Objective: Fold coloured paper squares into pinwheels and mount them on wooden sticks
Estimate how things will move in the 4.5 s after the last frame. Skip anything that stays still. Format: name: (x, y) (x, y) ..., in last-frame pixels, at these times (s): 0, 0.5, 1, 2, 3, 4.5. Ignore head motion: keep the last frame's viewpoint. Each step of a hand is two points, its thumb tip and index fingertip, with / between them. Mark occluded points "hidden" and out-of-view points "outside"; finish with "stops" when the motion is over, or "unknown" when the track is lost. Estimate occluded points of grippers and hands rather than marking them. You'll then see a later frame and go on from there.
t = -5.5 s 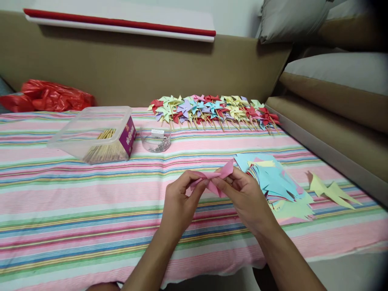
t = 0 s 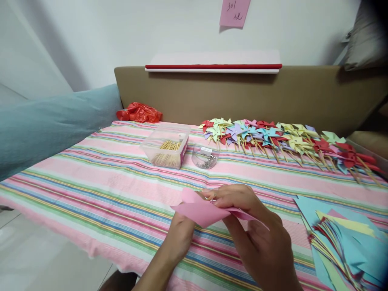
pink paper pinwheel: (211, 211) (211, 213) (216, 218) (217, 237) (238, 183) (196, 164)
wooden stick: (205, 199) (205, 200) (207, 206) (213, 219) (215, 205) (200, 187)
left hand: (206, 206)/(215, 203) (203, 207)/(203, 205) (203, 207)/(199, 215) (209, 214)/(197, 237) (213, 206)/(218, 224) (204, 190)/(207, 190)
right hand: (222, 208)/(214, 207) (222, 212)/(215, 211) (222, 215)/(216, 216) (225, 224)/(222, 230) (236, 186)/(235, 183) (203, 204)/(202, 218)

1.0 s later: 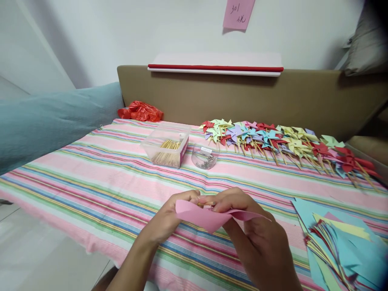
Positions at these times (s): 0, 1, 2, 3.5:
pink paper pinwheel: (213, 216) (213, 233) (236, 182) (195, 163)
wooden stick: (205, 204) (211, 218) (213, 204) (199, 186)
left hand: (201, 206)/(197, 214) (206, 212)/(194, 234) (211, 204)/(215, 223) (203, 189)/(205, 190)
right hand: (220, 213)/(213, 213) (222, 222)/(218, 227) (234, 186)/(233, 183) (201, 203)/(199, 216)

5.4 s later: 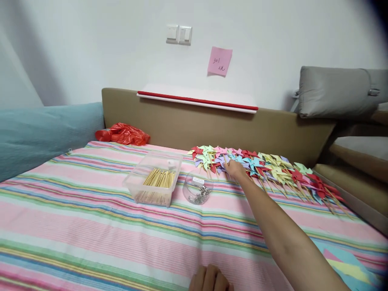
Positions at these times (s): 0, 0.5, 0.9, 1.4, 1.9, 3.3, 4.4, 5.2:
pink paper pinwheel: (223, 153) (236, 152) (222, 148) stops
light blue paper square: outside outside outside outside outside (281, 274) (248, 290) (234, 278)
right hand: (225, 166)/(228, 164) (230, 163)/(235, 162) (355, 288)/(345, 260) outside outside (305, 260)/(271, 245) outside/(251, 250) outside

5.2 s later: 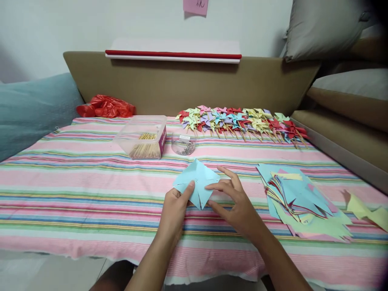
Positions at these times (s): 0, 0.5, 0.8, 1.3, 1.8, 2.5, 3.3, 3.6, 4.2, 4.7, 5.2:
light blue paper square: (198, 182) (201, 179) (205, 180) (205, 181) (206, 181) (213, 190) (218, 178) (218, 179) (218, 179) (206, 182) (197, 179)
left hand: (198, 182)/(200, 186) (203, 183)/(208, 185) (212, 190)/(210, 199) (212, 191)/(209, 199) (211, 189)/(202, 202) (213, 195)/(207, 191) (220, 193)/(220, 186) (215, 189)/(221, 188) (213, 187)/(218, 186) (203, 183)/(205, 186) (195, 180)/(196, 184)
right hand: (211, 200)/(207, 190) (212, 191)/(209, 193) (213, 188)/(214, 191) (212, 188)/(212, 191) (213, 187)/(215, 191) (219, 190)/(212, 190) (222, 181)/(218, 176) (221, 181)/(218, 181) (220, 181)/(217, 175) (214, 184)/(209, 184) (209, 196)/(204, 193)

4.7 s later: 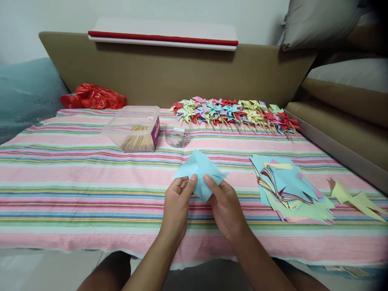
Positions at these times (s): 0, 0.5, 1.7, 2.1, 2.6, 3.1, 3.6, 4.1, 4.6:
light blue paper square: (199, 174) (190, 170) (199, 172) (199, 172) (199, 172) (199, 172) (193, 170) (205, 184) (212, 172)
left hand: (196, 174)/(198, 178) (188, 171)/(189, 175) (200, 176)/(196, 185) (200, 177)/(196, 184) (200, 177)/(195, 185) (202, 178)/(199, 180) (194, 174)/(190, 170) (206, 186)/(200, 182) (204, 184)/(196, 170)
right hand: (207, 175)/(202, 175) (202, 187)/(197, 184) (204, 177)/(208, 185) (205, 179)/(209, 186) (205, 180)/(210, 187) (204, 180)/(209, 186) (221, 169)/(225, 168) (206, 187)/(202, 185) (212, 174)/(210, 174)

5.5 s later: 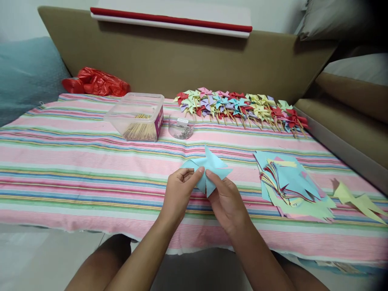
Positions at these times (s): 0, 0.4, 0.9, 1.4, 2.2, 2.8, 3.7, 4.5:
light blue paper square: (206, 170) (190, 166) (194, 166) (197, 169) (199, 170) (200, 170) (200, 169) (210, 181)
left hand: (206, 168)/(204, 175) (190, 159)/(188, 170) (196, 163)/(191, 174) (201, 166)/(193, 178) (203, 167)/(195, 179) (203, 168)/(196, 179) (200, 165)/(197, 178) (212, 182)/(206, 187)
right hand: (208, 169)/(204, 168) (209, 176)/(217, 167) (207, 174)/(204, 176) (206, 172)/(206, 177) (206, 172)/(209, 177) (205, 171)/(210, 177) (206, 179)/(208, 179) (212, 182)/(208, 176)

